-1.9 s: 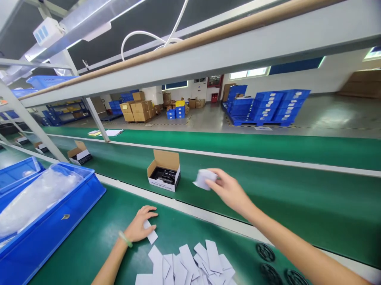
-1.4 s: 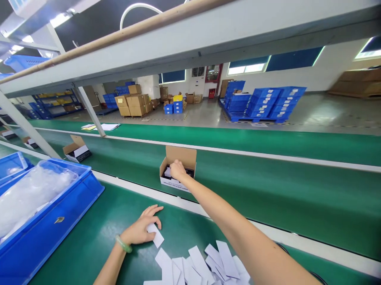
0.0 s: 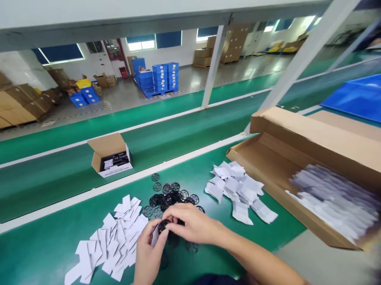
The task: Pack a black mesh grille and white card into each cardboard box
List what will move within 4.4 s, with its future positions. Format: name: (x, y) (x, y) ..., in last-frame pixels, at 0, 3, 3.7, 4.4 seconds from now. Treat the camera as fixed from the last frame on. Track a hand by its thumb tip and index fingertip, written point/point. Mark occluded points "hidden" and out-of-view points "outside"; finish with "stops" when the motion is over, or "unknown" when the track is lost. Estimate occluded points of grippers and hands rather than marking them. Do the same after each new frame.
white card: (155, 235) hidden (198, 219) (191, 231)
black round grille: (164, 226) (213, 248) (209, 219) (208, 237)
translucent white packet: hidden (196, 177) (198, 198) (203, 214)
left hand: (165, 229)/(163, 225) (232, 257)/(228, 255) (208, 221)/(211, 223) (214, 233)/(213, 240)
right hand: (168, 223)/(164, 221) (190, 171)/(190, 169) (197, 180)/(187, 185) (207, 206)/(187, 198)

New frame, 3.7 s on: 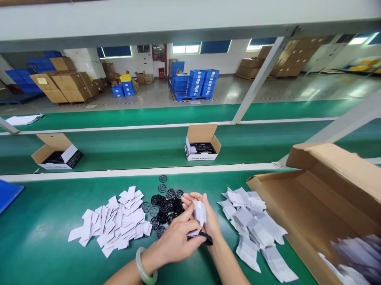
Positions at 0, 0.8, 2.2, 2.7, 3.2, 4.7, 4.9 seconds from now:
white card: (193, 233) (184, 242) hidden hidden hidden hidden hidden
black round grille: (205, 237) (199, 254) hidden hidden hidden hidden hidden
translucent white packet: (200, 212) (200, 230) hidden hidden (178, 167) (143, 155) (143, 155)
left hand: (203, 239)/(207, 242) (206, 254)/(203, 259) (100, 151)/(98, 152) (119, 149)/(120, 151) (122, 156)/(123, 152) (134, 191)/(130, 193) (133, 188)/(132, 189)
right hand: (204, 194)/(193, 195) (206, 223)/(188, 208) unknown

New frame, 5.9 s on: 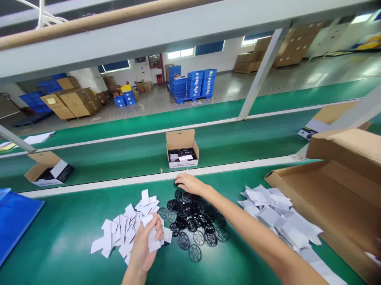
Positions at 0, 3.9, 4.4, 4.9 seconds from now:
white card: (152, 234) (117, 163) stops
translucent white packet: hidden (207, 170) (121, 157) (132, 165)
left hand: (157, 216)/(158, 221) (114, 178)/(118, 176) (104, 207)/(108, 204) (104, 207)/(108, 205)
right hand: (179, 186)/(175, 186) (195, 170)/(196, 163) (122, 156)/(119, 152) (135, 161)/(132, 163)

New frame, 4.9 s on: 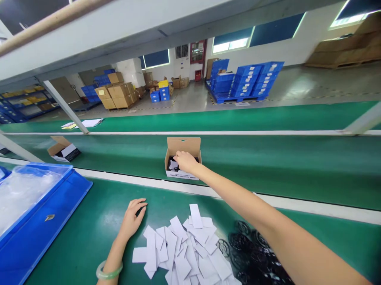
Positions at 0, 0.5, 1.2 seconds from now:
translucent white packet: (173, 165) (191, 164) (191, 164)
white card: hidden (195, 209) outside
left hand: (144, 207)/(147, 205) (198, 210)/(191, 211) outside/(252, 282)
right hand: (181, 162)/(177, 163) (283, 227)/(272, 218) (289, 247)/(277, 229)

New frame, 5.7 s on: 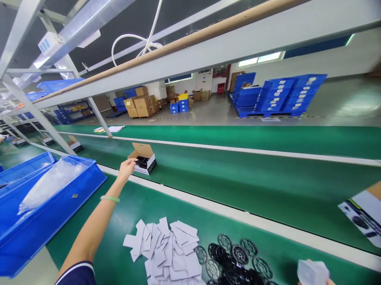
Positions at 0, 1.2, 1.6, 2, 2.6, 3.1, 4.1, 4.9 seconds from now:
translucent white packet: hidden (291, 252) (170, 167) (163, 164) (174, 167) (181, 169) (203, 176) (235, 186)
left hand: (136, 160)/(138, 161) (151, 163)/(155, 166) (135, 193)/(137, 192) (135, 193)/(137, 192) (135, 193)/(138, 191) (135, 193)/(138, 191) (134, 192)/(136, 190) (187, 236)/(193, 227)

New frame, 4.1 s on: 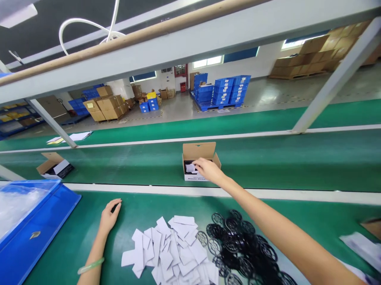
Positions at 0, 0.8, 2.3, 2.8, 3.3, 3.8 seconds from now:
translucent white packet: (190, 168) (219, 170) (219, 170) (219, 170) hidden hidden
white card: hidden (189, 220) outside outside outside outside
black round grille: hidden (269, 238) outside outside hidden hidden
translucent white packet: hidden hidden (300, 260) outside outside outside
left hand: (122, 204)/(123, 202) (190, 230)/(193, 218) outside outside outside outside
right hand: (199, 168)/(194, 167) (271, 234)/(263, 232) (305, 276)/(290, 256) outside/(285, 284) outside outside

